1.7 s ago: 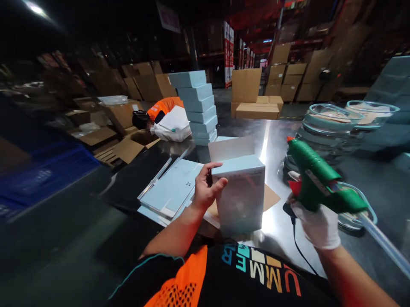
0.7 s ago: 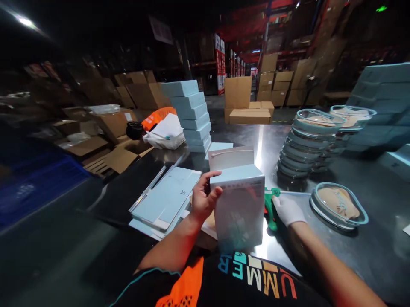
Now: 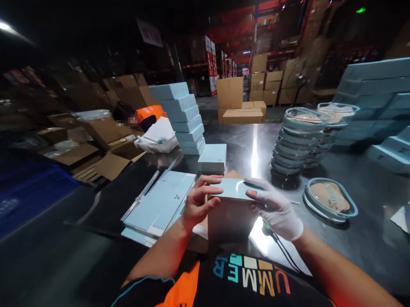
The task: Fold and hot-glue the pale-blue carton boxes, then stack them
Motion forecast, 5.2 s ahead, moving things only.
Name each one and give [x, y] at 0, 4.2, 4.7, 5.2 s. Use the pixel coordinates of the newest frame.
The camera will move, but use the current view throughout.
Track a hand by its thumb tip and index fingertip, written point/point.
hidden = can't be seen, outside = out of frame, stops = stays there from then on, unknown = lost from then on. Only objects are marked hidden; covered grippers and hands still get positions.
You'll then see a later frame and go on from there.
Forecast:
green hot glue gun: [266, 227] hidden hidden [261, 202]
pale-blue carton box: [232, 209] [228, 202] [227, 197] [224, 202]
left hand: [219, 201]/[222, 194] [229, 203]/[220, 192] [226, 200]/[216, 189] [212, 199]/[209, 188]

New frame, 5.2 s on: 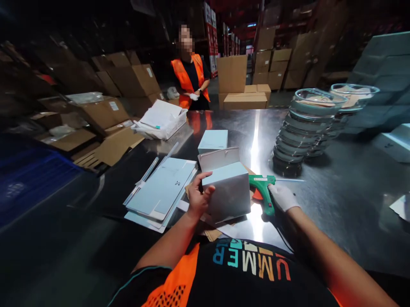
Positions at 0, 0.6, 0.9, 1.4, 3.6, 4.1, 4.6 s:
pale-blue carton box: [226, 188] [224, 193] [218, 194] hidden [226, 121] stops
pale-blue carton box: [163, 188] [163, 188] [163, 188] [163, 188] [208, 182] [231, 173] [232, 174]
left hand: [214, 185]/[210, 175] [220, 197]/[215, 185] [219, 202]/[221, 187] unknown
right hand: [262, 178]/[269, 191] [241, 198]/[242, 183] [240, 198]/[236, 190] unknown

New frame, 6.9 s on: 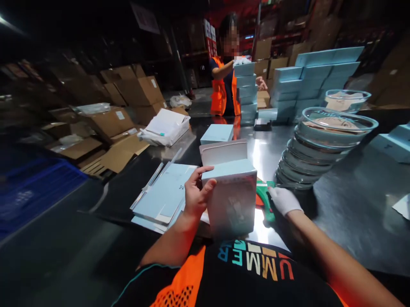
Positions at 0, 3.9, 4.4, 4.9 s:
green hot glue gun: [264, 195] [288, 183] [275, 179] [265, 196]
left hand: [216, 178]/[212, 170] [219, 187]/[215, 178] [226, 191]/[219, 181] [218, 186]/[215, 178]
right hand: [260, 182]/[270, 194] [269, 198]/[267, 188] [262, 191]/[264, 194] [263, 182]/[263, 184]

